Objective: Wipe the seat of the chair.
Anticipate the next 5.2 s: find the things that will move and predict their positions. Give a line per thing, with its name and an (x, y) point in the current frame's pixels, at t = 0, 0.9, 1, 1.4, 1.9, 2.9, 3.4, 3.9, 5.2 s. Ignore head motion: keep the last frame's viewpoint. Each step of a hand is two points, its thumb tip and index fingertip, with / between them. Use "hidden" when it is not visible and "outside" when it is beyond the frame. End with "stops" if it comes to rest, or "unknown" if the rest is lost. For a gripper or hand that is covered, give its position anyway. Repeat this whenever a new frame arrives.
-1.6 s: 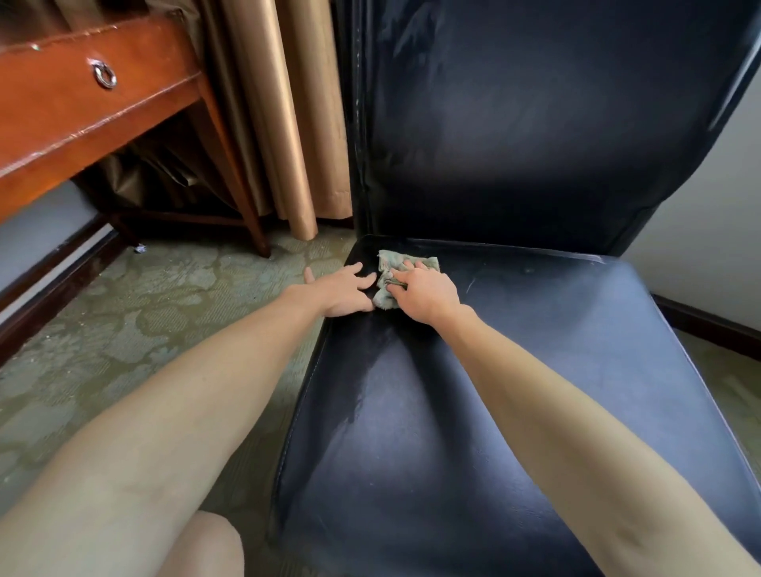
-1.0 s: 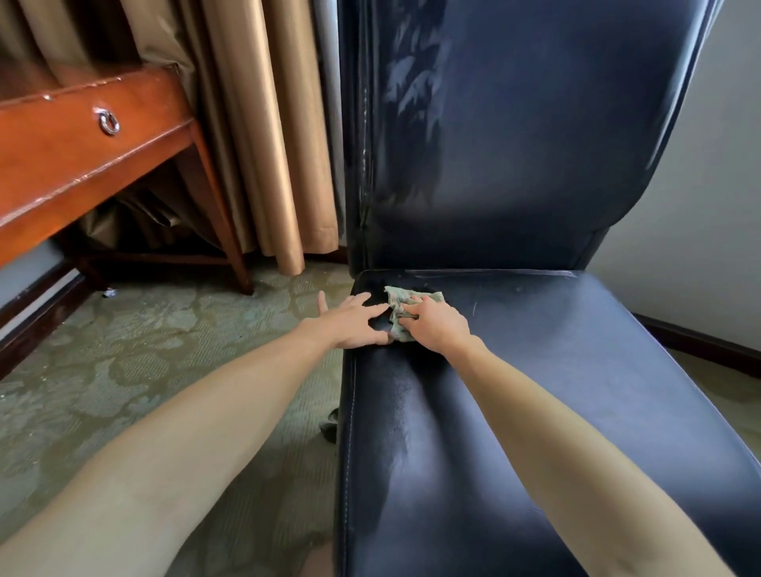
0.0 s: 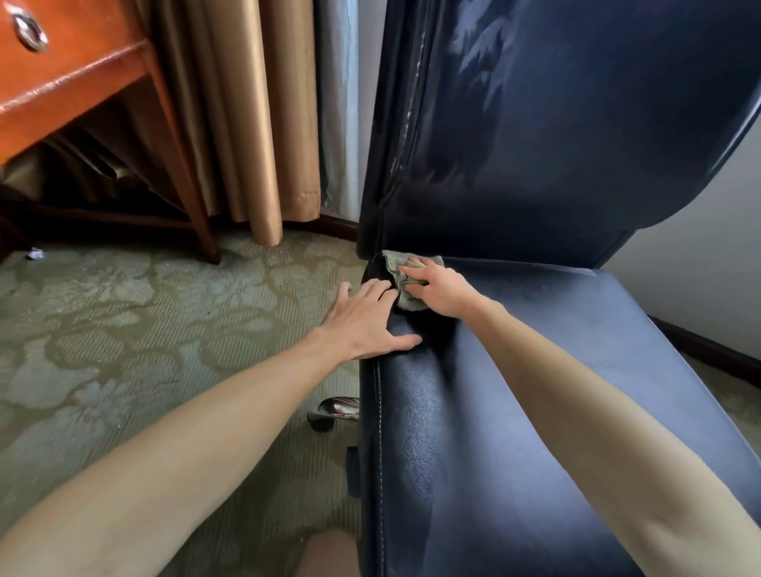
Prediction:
grey-green cleaning cloth: (408, 276) (421, 265) (411, 265) (472, 272) (455, 269) (504, 271) (504, 271) (531, 275) (553, 279)
black leather office chair: (505, 268) (518, 268) stops
left hand: (420, 334)/(393, 290) (424, 333)/(400, 287) (427, 330)/(400, 289) (457, 316)/(412, 283) (458, 319)/(423, 272) (495, 318)/(466, 272) (493, 318)/(468, 273) (495, 316)/(468, 267) (532, 312)/(510, 272)
right hand: (407, 284)/(398, 265) (421, 270)/(407, 254) (410, 272)/(396, 255) (474, 273)/(461, 257) (456, 273)/(442, 257) (507, 270)/(491, 263) (502, 272)/(488, 260) (535, 277)/(526, 265) (558, 281)/(545, 269)

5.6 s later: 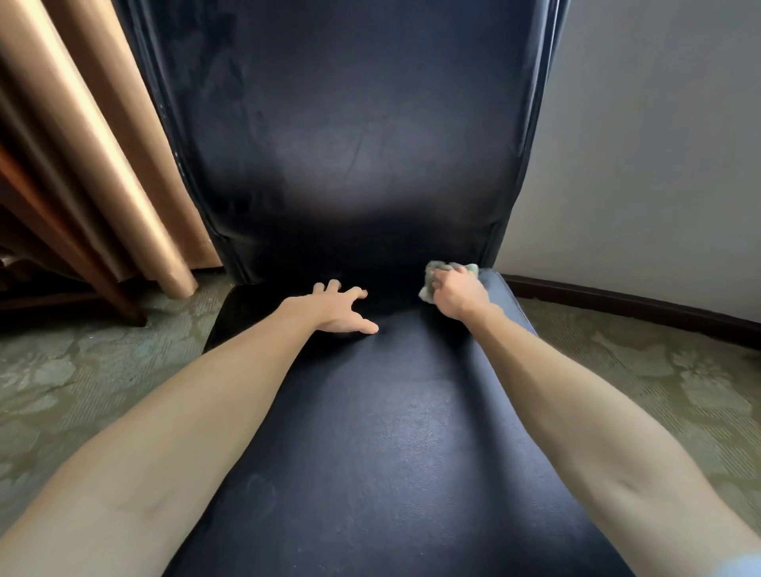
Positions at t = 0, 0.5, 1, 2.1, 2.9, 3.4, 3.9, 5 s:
grey-green cleaning cloth: (442, 278) (467, 278) (464, 281) (523, 315) (529, 324) (514, 315) (517, 329) (537, 397)
black leather office chair: (363, 280) (369, 279) (373, 281) (403, 294) (397, 302) (377, 295) (371, 297) (380, 308)
left hand: (373, 328)/(363, 290) (373, 327)/(364, 289) (375, 326)/(367, 287) (481, 372)/(475, 324) (502, 385)/(489, 325) (494, 368)/(475, 313) (492, 366)/(472, 312) (498, 397)/(503, 360)
right hand: (430, 289)/(433, 286) (469, 279)/(464, 277) (462, 285)/(459, 276) (530, 318)/(525, 307) (533, 329)/(531, 321) (524, 325)/(516, 306) (525, 341)/(521, 318) (545, 409)/(547, 396)

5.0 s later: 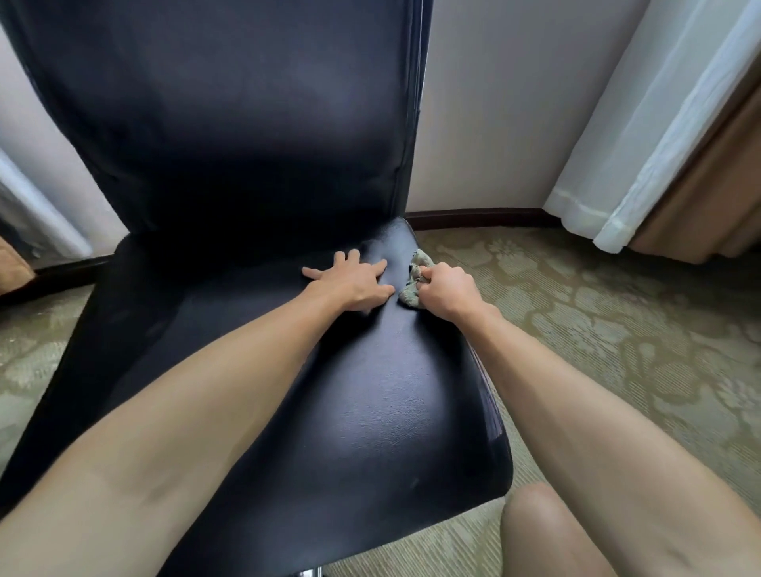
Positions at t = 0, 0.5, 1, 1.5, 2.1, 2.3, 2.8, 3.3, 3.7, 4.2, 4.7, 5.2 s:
grey-green cleaning cloth: (415, 278) (421, 278) (435, 298) (427, 280) (425, 276) (435, 286) (440, 288) (453, 301) (479, 325) (462, 300) (479, 319) (479, 342)
black leather office chair: (262, 247) (274, 254) (277, 258) (290, 250) (292, 258) (289, 264) (288, 259) (281, 262) (270, 270) (274, 274) (275, 275) (288, 277)
left hand: (388, 286)/(383, 261) (416, 317)/(396, 276) (413, 300)/(389, 262) (414, 299)/(392, 267) (428, 315)/(403, 283) (427, 307)/(401, 277) (429, 298)/(399, 271) (436, 305)/(409, 277) (435, 299)/(404, 273) (453, 311)/(418, 276) (455, 311)/(418, 277) (454, 334)/(426, 293)
right hand: (423, 282)/(422, 276) (421, 281)/(421, 267) (442, 298)/(428, 288) (432, 283)/(423, 268) (429, 281)/(422, 264) (441, 290)/(429, 275) (446, 291)/(436, 275) (457, 303)/(447, 288) (481, 328)/(469, 309) (464, 305)/(453, 289) (481, 324)/(467, 305) (485, 343)/(468, 325)

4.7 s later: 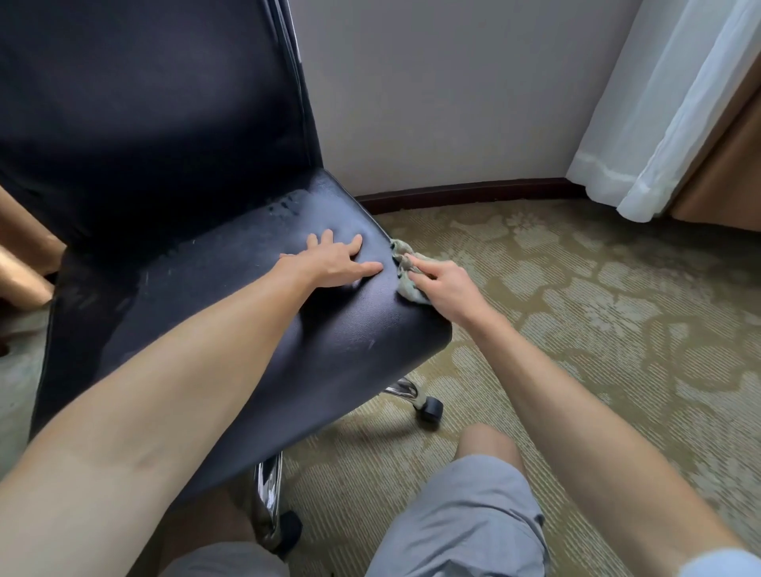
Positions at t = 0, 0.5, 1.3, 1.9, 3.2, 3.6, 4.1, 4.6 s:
grey-green cleaning cloth: (409, 272) (401, 293) (371, 252) (373, 264) (351, 200) (326, 179) (329, 186) (340, 188)
black leather office chair: (202, 226) (212, 225) (223, 225) (237, 212) (216, 206) (204, 204) (204, 205) (226, 202)
left hand: (381, 264)/(359, 235) (373, 284)/(359, 248) (356, 309)/(352, 268) (336, 258)/(320, 223) (317, 231)/(311, 194) (312, 228)/(303, 192) (312, 230)/(306, 193) (317, 235)/(309, 193)
right hand: (408, 276)/(401, 260) (404, 293)/(395, 278) (372, 254)/(369, 243) (376, 263)/(377, 250) (353, 201)/(359, 197) (329, 183)/(323, 177) (327, 189)/(327, 174) (336, 190)/(342, 174)

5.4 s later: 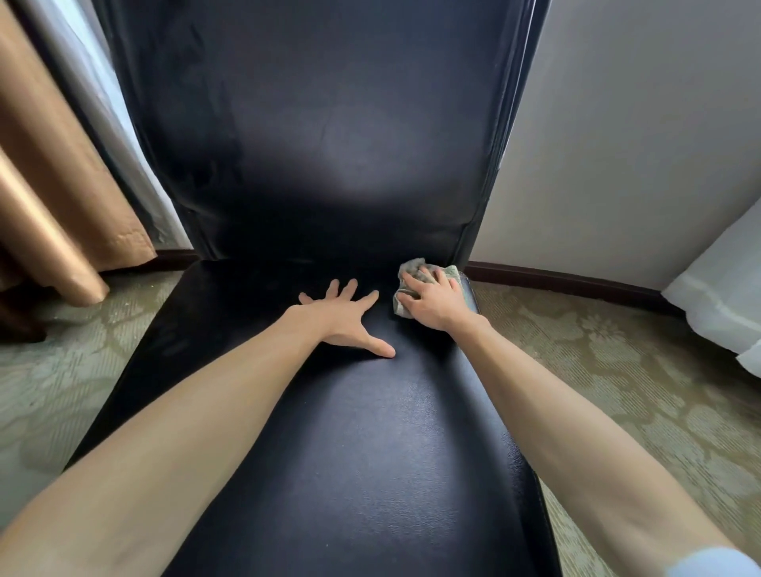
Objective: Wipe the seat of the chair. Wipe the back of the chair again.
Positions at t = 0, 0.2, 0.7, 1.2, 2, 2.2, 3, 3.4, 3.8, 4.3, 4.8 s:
grey-green cleaning cloth: (424, 285) (434, 287) (458, 334) (465, 363) (573, 347) outside outside outside outside outside outside
black leather office chair: (327, 274) (331, 271) (328, 277) (353, 288) (346, 243) (346, 243) (346, 243) (346, 243) (342, 236) (343, 228) (338, 239)
left hand: (393, 352)/(376, 288) (392, 353)/(374, 288) (411, 379)/(392, 324) (398, 407)/(388, 362) (509, 356)/(469, 231) (719, 165)/(607, 34) outside outside outside outside outside
right hand: (401, 291)/(403, 271) (417, 290)/(420, 276) (437, 344)/(445, 314) (446, 370)/(446, 345) (611, 296)/(564, 314) outside outside outside outside outside outside

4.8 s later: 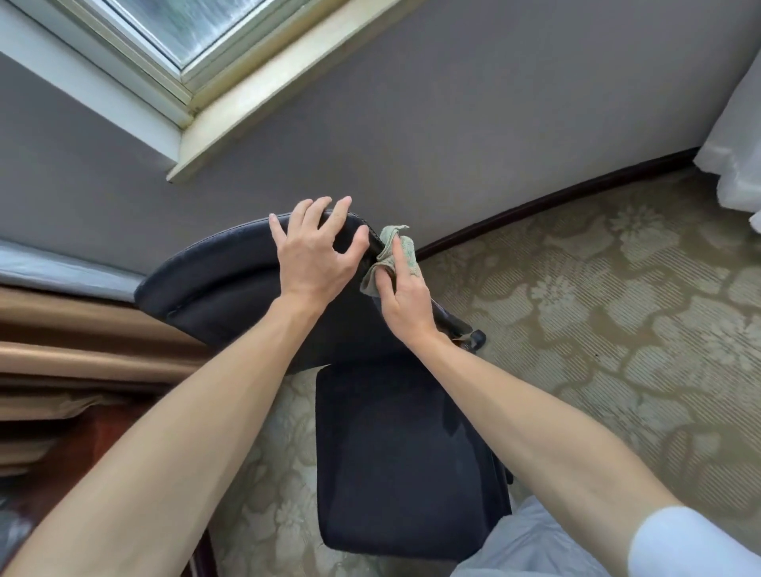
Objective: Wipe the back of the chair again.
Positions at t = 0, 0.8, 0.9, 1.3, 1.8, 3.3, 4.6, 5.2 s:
grey-green cleaning cloth: (390, 258) (377, 259) (373, 260) (374, 261) (395, 288) (408, 298) (426, 290) (446, 316)
black leather office chair: (363, 369) (361, 369) (361, 369) (363, 366) (360, 366) (354, 368) (340, 362) (337, 364)
left hand: (359, 226)/(344, 202) (358, 225)/(348, 201) (360, 226)/(348, 202) (362, 230)/(349, 203) (376, 236)/(362, 197) (385, 280)/(378, 264) (419, 299)/(401, 289) (425, 299)/(407, 292)
right hand: (379, 268)/(393, 236) (388, 240)/(378, 229) (384, 245)/(381, 226) (386, 245)/(383, 227) (406, 273)/(403, 256) (418, 283)/(412, 273) (429, 293)/(425, 283) (453, 306)/(453, 304)

